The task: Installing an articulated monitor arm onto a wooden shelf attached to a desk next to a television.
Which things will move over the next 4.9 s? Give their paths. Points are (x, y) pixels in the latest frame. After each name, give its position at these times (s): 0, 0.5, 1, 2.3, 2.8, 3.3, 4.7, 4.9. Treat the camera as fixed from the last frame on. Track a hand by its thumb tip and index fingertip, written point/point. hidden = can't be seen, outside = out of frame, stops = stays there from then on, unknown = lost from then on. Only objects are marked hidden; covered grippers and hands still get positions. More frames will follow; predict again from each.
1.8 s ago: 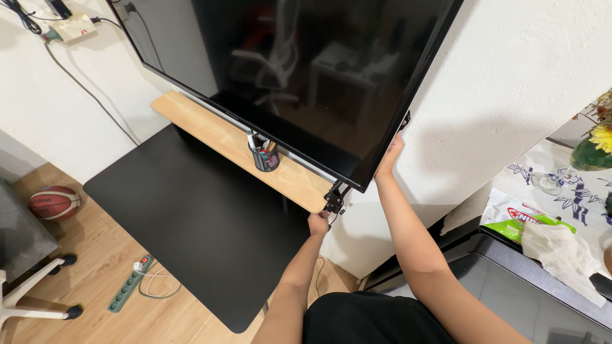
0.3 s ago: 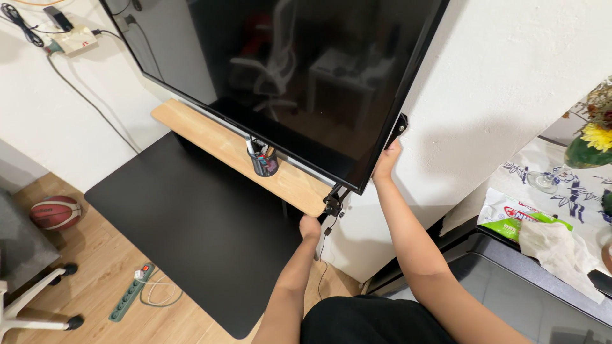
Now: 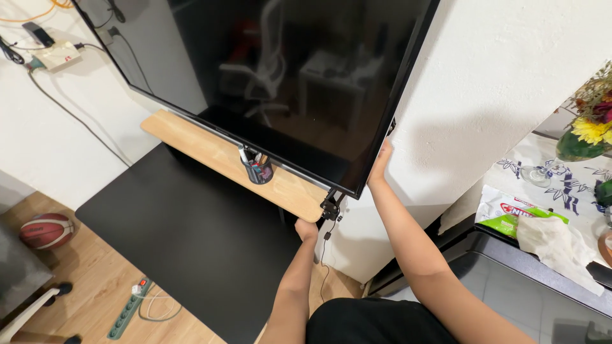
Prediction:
left hand: (310, 211)/(309, 212) (328, 214)/(323, 210) (325, 218)/(320, 211) (314, 207)/(313, 203) (311, 209)/(308, 206) (322, 216)/(322, 207) (307, 210)/(303, 206) (315, 206)/(313, 204)

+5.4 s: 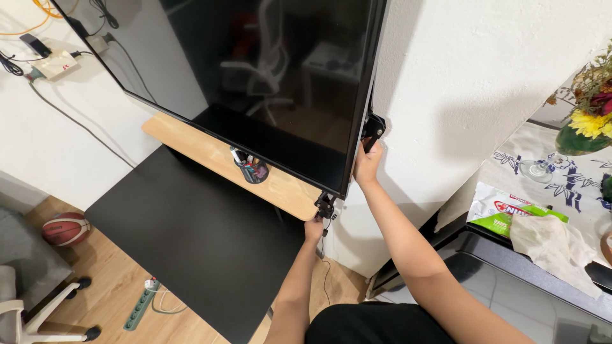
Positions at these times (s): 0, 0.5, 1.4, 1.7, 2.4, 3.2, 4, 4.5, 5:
left hand: (322, 211)/(322, 206) (327, 215)/(324, 203) (323, 208)/(318, 201) (324, 212)/(317, 204) (316, 204)/(317, 200) (311, 216)/(313, 212) (323, 213)/(320, 207) (316, 203)/(321, 204) (308, 187)/(316, 182)
right hand: (358, 137)/(360, 145) (357, 133)/(357, 139) (361, 130)/(348, 128) (355, 129)/(345, 135) (370, 129)/(348, 128) (355, 132)/(347, 136) (354, 136)/(345, 136) (371, 136)/(343, 133) (374, 140)/(348, 135)

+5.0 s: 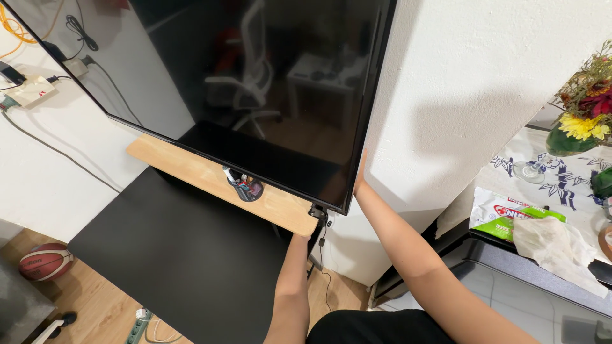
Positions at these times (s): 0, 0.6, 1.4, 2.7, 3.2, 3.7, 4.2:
left hand: (301, 197)/(310, 192) (297, 213)/(302, 206) (320, 222)/(321, 225) (325, 221)/(315, 215) (323, 222)/(311, 209) (318, 226)/(314, 221) (321, 229)/(320, 221)
right hand: (365, 147)/(339, 143) (366, 145)/(340, 143) (344, 144)/(333, 147) (354, 147)/(328, 152) (361, 149)/(332, 149) (358, 147)/(331, 148) (352, 149)/(332, 150)

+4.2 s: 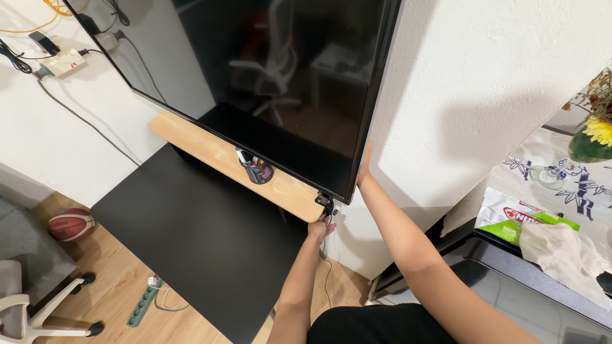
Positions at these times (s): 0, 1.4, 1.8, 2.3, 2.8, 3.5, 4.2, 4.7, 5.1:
black flat-screen television: (258, 79) (264, 76) (267, 80) (268, 82) (267, 79) (263, 80) (267, 78) (276, 81) (278, 85)
left hand: (328, 216)/(328, 208) (338, 206)/(322, 207) (333, 210)/(323, 203) (315, 215)/(315, 209) (323, 212)/(318, 222) (323, 210)/(331, 219) (332, 203)/(326, 211) stops
right hand: (365, 137)/(345, 138) (359, 144)/(343, 145) (358, 141)/(343, 143) (356, 143)/(343, 141) (355, 145)/(343, 147) (348, 145)/(335, 148) (345, 146)/(333, 147) (347, 141)/(332, 141) (354, 141)/(343, 138)

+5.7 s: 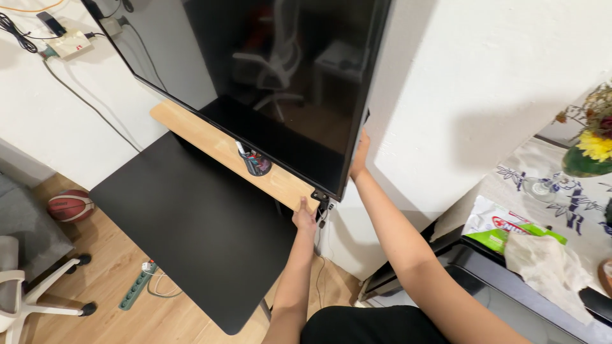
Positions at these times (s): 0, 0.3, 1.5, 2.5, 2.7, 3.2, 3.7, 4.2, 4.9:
black articulated monitor arm: (322, 200) (333, 199) (339, 196) (345, 193) (347, 192) (343, 199) (336, 200) stops
black flat-screen television: (258, 75) (260, 70) (262, 68) (254, 29) (253, 26) (248, 48) (250, 62) (255, 74) (258, 70)
left hand: (300, 196)/(299, 193) (309, 194)/(306, 194) (335, 213)/(328, 200) (343, 210)/(330, 196) (343, 211)/(331, 198) (337, 213)/(327, 199) (336, 209)/(322, 195) (332, 209)/(324, 206) (326, 214)/(325, 216)
right hand: (354, 132)/(346, 129) (352, 124)/(352, 126) (360, 118)/(357, 122) (355, 118)/(354, 123) (352, 119)/(351, 124) (352, 130)/(354, 122) (366, 132)/(351, 121) (368, 134)/(354, 124) (361, 140)/(360, 122)

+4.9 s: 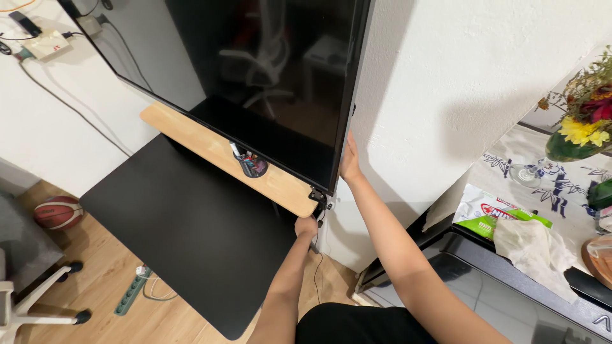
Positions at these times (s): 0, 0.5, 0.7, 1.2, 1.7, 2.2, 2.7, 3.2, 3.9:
black flat-screen television: (237, 75) (233, 73) (233, 71) (228, 65) (230, 60) (229, 62) (228, 65) (226, 64) (227, 70)
left hand: (313, 211)/(312, 214) (310, 209)/(310, 214) (310, 210)/(309, 211) (322, 200)/(317, 192) (321, 200)/(316, 192) (317, 203)/(315, 195) (313, 201)/(314, 197) (315, 201)/(312, 196) (312, 199)/(315, 200)
right hand: (341, 138)/(339, 121) (338, 142)/(333, 130) (343, 138)/(335, 127) (342, 136)/(335, 123) (341, 138)/(337, 122) (342, 138)/(334, 130) (331, 146)/(330, 134) (344, 141)/(323, 139) (334, 137)/(331, 132)

